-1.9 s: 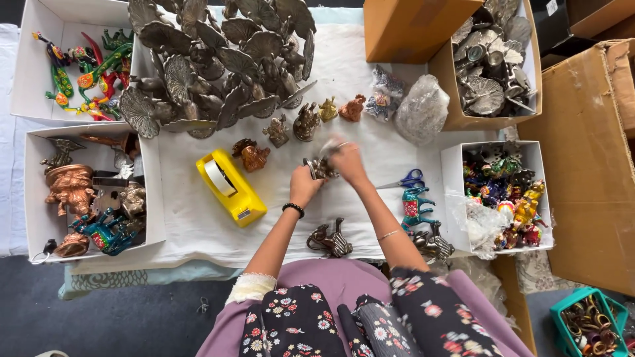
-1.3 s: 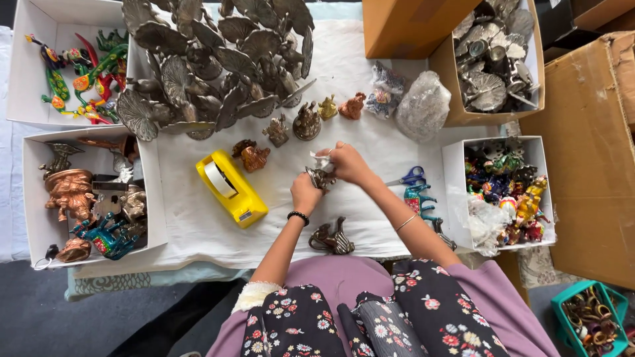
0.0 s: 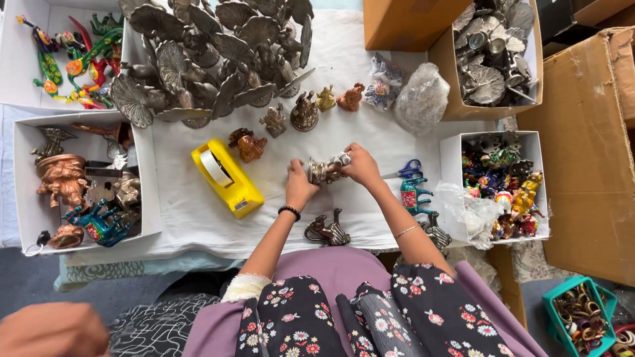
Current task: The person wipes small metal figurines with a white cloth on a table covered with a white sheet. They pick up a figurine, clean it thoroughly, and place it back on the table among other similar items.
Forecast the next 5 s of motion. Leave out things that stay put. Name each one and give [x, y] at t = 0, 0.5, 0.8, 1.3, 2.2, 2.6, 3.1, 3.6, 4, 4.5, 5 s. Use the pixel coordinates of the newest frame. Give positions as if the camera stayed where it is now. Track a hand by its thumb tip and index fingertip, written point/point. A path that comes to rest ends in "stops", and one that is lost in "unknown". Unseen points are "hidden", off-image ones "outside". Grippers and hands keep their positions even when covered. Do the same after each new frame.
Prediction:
silver metal figurine with round base: [323, 172] [329, 161] [322, 153] [323, 150] [314, 142] [319, 143] [330, 148] [333, 158] [318, 143] [321, 148] [325, 157]
white wiping cloth: [341, 160] [349, 144] [345, 136] [343, 135] [332, 142] [329, 155] [357, 126] [335, 143] [348, 142] [340, 142] [345, 130]
left hand: [318, 182]/[301, 162] [319, 170]/[319, 149] [318, 166]/[311, 146] [318, 166]/[309, 144] [321, 156]/[305, 141] [320, 160]/[306, 144] [320, 162]/[315, 145] [319, 161]/[318, 145] [328, 145]/[312, 151] [327, 133]/[332, 135] [330, 136]/[333, 129]
right hand: [330, 170]/[345, 160] [338, 143]/[341, 152] [341, 142]/[341, 145] [338, 139]/[336, 141] [335, 149]/[337, 143] [330, 158]/[332, 153] [360, 135]/[360, 129] [331, 159]/[331, 148] [360, 147]/[353, 144] [356, 140]/[350, 132] [357, 142]/[381, 113]

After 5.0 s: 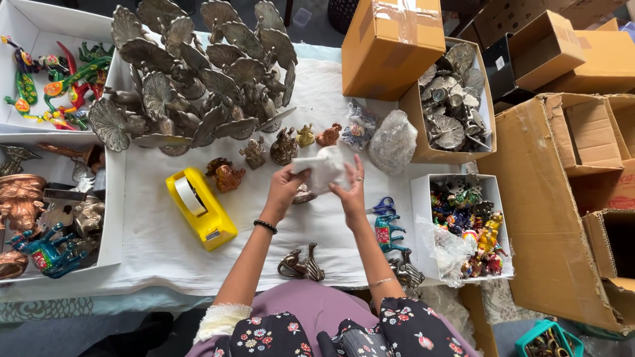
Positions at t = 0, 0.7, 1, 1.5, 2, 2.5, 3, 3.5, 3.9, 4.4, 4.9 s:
white wiping cloth: [323, 169] [322, 174] [326, 176] [326, 170] [325, 161] [335, 159] [319, 155] [316, 175] [315, 179] [319, 174] [318, 194]
left hand: [309, 174]/[312, 167] [299, 192]/[297, 186] [306, 198]/[297, 191] [282, 168]/[285, 171] [289, 170]/[292, 157] [297, 180]/[314, 177] [303, 177]/[305, 161] [312, 185]/[304, 164] [306, 186]/[304, 181] [304, 200]/[298, 185] [291, 205]/[291, 198]
right hand: [334, 180]/[357, 155] [340, 190]/[348, 188] [344, 196]/[346, 189] [347, 190]/[371, 151] [357, 180]/[362, 163] [366, 158]/[368, 152] [327, 183]/[336, 182] [333, 182]/[356, 151] [324, 191]/[323, 176] [329, 183]/[330, 176] [321, 200]/[311, 191]

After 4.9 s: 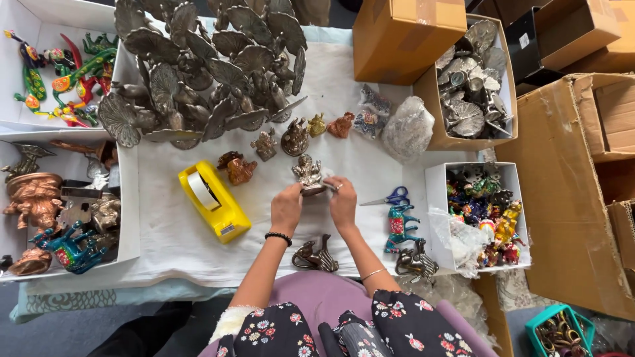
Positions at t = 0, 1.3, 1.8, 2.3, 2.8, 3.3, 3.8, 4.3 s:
silver metal figurine with round base: [309, 175] [300, 175] [300, 181] [300, 179] [302, 176] [301, 178] [301, 179] [321, 189]
white wiping cloth: [328, 183] [314, 190] [321, 184] [328, 180] [319, 186] [329, 182] [315, 185] [324, 176]
left hand: [301, 195]/[301, 188] [298, 196]/[298, 190] [307, 201]/[306, 172] [324, 194]/[321, 189] [315, 197]/[312, 191] [329, 206]/[322, 171] [308, 199]/[306, 198] [318, 188]/[317, 183]
right hand: [332, 189]/[321, 180] [324, 196]/[324, 184] [327, 196]/[327, 190] [340, 190]/[338, 174] [327, 201]/[316, 188] [333, 197]/[329, 181] [315, 202]/[310, 192] [331, 187]/[330, 174]

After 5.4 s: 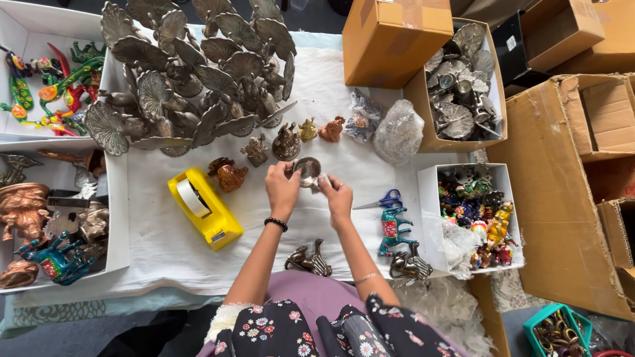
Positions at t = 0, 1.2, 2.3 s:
silver metal figurine with round base: [308, 172] [321, 170] [317, 175]
white wiping cloth: [312, 182] [339, 167] [334, 167]
left hand: [298, 171]/[291, 165] [311, 174]/[310, 176] [305, 172]/[305, 174]
right hand: [319, 179]/[320, 176] [336, 165]/[341, 160] [328, 170]/[336, 161]

